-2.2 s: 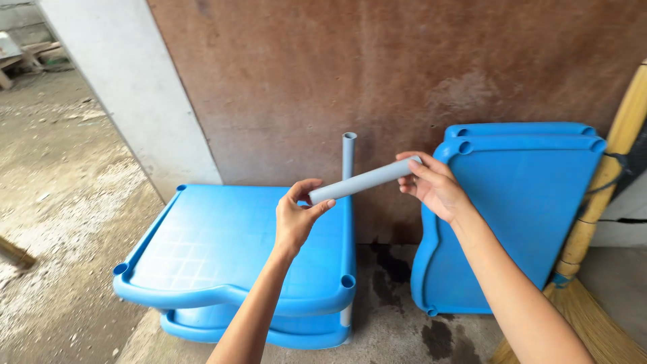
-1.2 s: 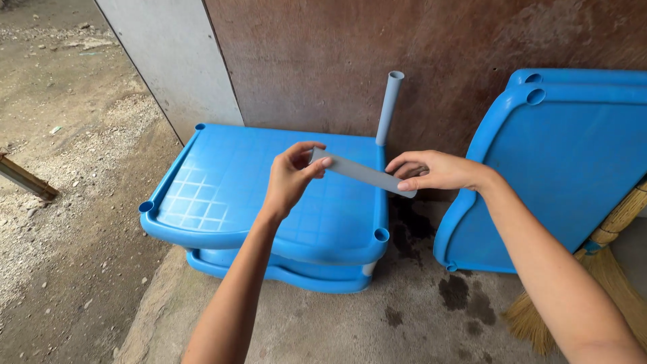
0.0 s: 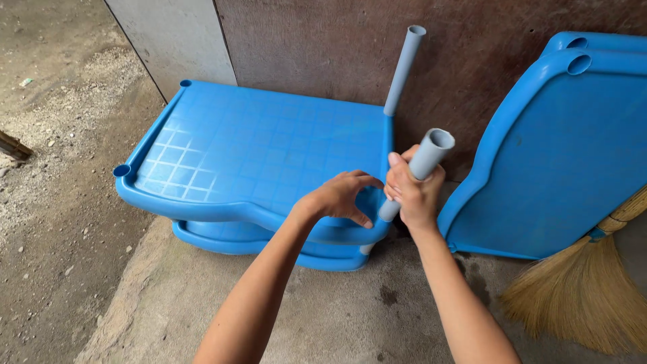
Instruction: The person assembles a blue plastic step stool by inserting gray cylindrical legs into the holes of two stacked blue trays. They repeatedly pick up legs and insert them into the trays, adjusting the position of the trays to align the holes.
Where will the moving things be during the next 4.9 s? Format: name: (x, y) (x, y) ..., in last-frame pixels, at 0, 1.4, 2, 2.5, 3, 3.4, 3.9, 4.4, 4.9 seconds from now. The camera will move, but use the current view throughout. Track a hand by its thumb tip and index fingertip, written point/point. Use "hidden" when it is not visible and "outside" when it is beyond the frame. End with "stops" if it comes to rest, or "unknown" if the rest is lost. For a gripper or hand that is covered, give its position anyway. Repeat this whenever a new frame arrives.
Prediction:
gray plastic tube leg: (414, 176) (406, 182) (402, 187) (406, 187) (404, 185) (407, 182) (413, 197) (407, 184) (386, 189)
left hand: (367, 229)/(381, 181) (369, 243)/(371, 211) (361, 229)/(362, 228) (360, 231)/(362, 228) (363, 240)/(363, 221) (369, 241)/(364, 223) (365, 243)/(369, 220) (432, 170)/(415, 180) (420, 188)/(405, 203)
right hand: (388, 156)/(396, 169) (407, 162)/(410, 171) (384, 157)/(400, 171) (397, 152)/(402, 178) (391, 179)/(401, 184) (396, 158)/(404, 175) (459, 170)/(428, 162) (381, 188)/(378, 181) (367, 200)/(371, 203)

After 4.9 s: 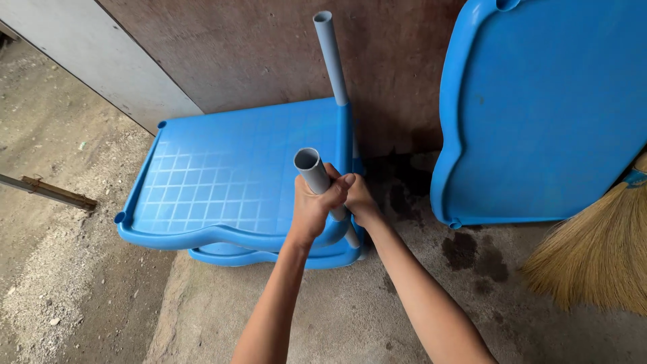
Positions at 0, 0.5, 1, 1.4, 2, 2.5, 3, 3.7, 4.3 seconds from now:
gray plastic tube leg: hidden hidden hidden hidden hidden hidden outside (137, 49) (68, 158)
left hand: (350, 179)/(338, 196) (307, 136)/(324, 80) outside outside outside unknown
right hand: (331, 193)/(336, 195) (365, 112)/(371, 117) outside unknown

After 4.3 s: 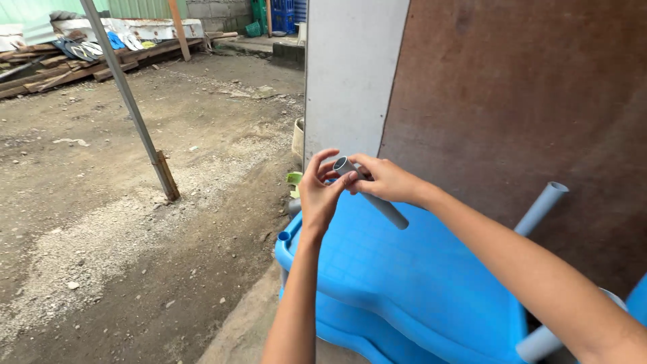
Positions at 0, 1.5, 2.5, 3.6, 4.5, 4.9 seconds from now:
gray plastic tube leg: (371, 193) (330, 159) (328, 152) (328, 155) (335, 160) (335, 160)
left hand: (356, 175)/(335, 148) (329, 203)/(324, 192) (328, 202)/(322, 191) (324, 201)/(319, 190) outside outside
right hand: (352, 186)/(346, 164) (329, 151)/(339, 144) (317, 150)/(327, 154) (317, 146)/(323, 155) outside outside

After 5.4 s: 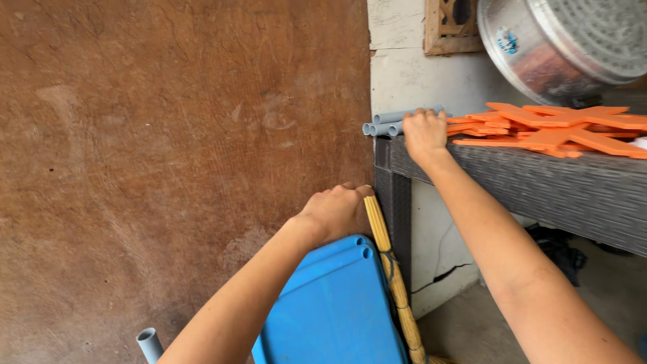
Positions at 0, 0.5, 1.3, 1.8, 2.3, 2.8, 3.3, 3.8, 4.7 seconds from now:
gray plastic tube leg: (417, 124) (429, 120) (215, 245) outside hidden outside outside outside outside
left hand: (367, 224)/(369, 192) (336, 210)/(355, 192) (224, 274)/(201, 224) outside outside outside outside outside outside
right hand: (414, 129)/(412, 121) (427, 112)/(426, 108) (278, 225)/(271, 221) outside outside outside outside outside outside

